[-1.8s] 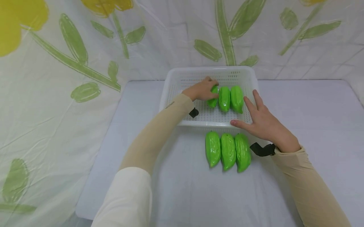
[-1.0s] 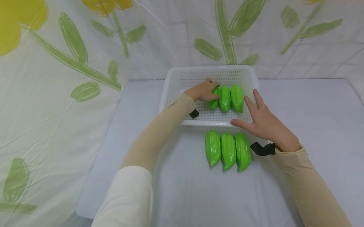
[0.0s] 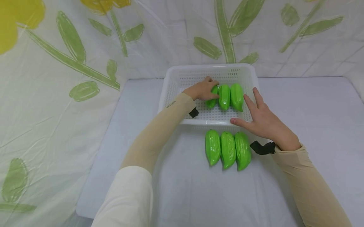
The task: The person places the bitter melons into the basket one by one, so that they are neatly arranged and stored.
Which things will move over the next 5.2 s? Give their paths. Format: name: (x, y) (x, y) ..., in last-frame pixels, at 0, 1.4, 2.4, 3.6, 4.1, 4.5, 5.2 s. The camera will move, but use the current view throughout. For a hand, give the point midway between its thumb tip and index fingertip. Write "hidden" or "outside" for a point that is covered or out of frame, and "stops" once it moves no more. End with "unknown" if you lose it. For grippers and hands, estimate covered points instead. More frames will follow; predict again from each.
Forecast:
left hand: (218, 90) (217, 84) (209, 95) (181, 115) (191, 130) (206, 147) (214, 146)

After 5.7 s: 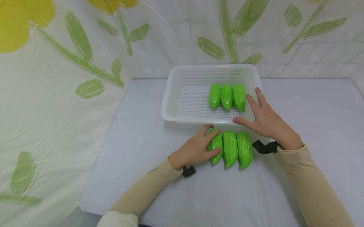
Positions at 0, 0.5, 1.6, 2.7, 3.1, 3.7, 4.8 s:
green bitter melon: (215, 146) (215, 146) (216, 152) (213, 131) (208, 116) (207, 101) (207, 81)
left hand: (219, 140) (217, 139) (220, 146) (216, 125) (211, 110) (210, 95) (211, 73)

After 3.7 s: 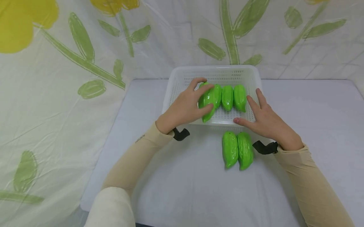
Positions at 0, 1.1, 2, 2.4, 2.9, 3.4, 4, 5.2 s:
green bitter melon: (208, 102) (208, 82) (206, 92) (205, 95) stops
left hand: (211, 95) (212, 73) (210, 85) (209, 88) (210, 91) (210, 91) (209, 87) (188, 80)

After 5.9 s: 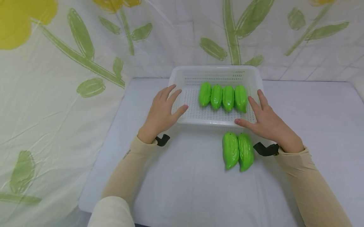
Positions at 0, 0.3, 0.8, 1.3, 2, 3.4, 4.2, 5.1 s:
green bitter melon: (231, 151) (231, 151) (231, 151) (231, 151) (231, 151) (231, 151) (226, 151) (221, 151)
left hand: (181, 99) (181, 103) stops

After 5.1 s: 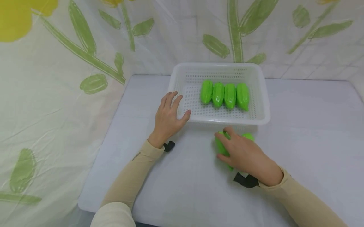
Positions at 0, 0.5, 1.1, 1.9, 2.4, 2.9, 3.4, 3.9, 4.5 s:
green bitter melon: (224, 149) (220, 147) (213, 107) (196, 85) (195, 87) (191, 90) (191, 93) stops
right hand: (215, 145) (210, 144) (206, 100) (193, 78) (191, 81) (187, 83) (187, 87) stops

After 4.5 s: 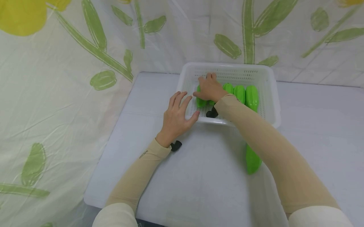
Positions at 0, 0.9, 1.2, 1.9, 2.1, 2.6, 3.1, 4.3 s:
right hand: (195, 86) (209, 82) (223, 93) (249, 126) (253, 135) (251, 146) (248, 145) (241, 148)

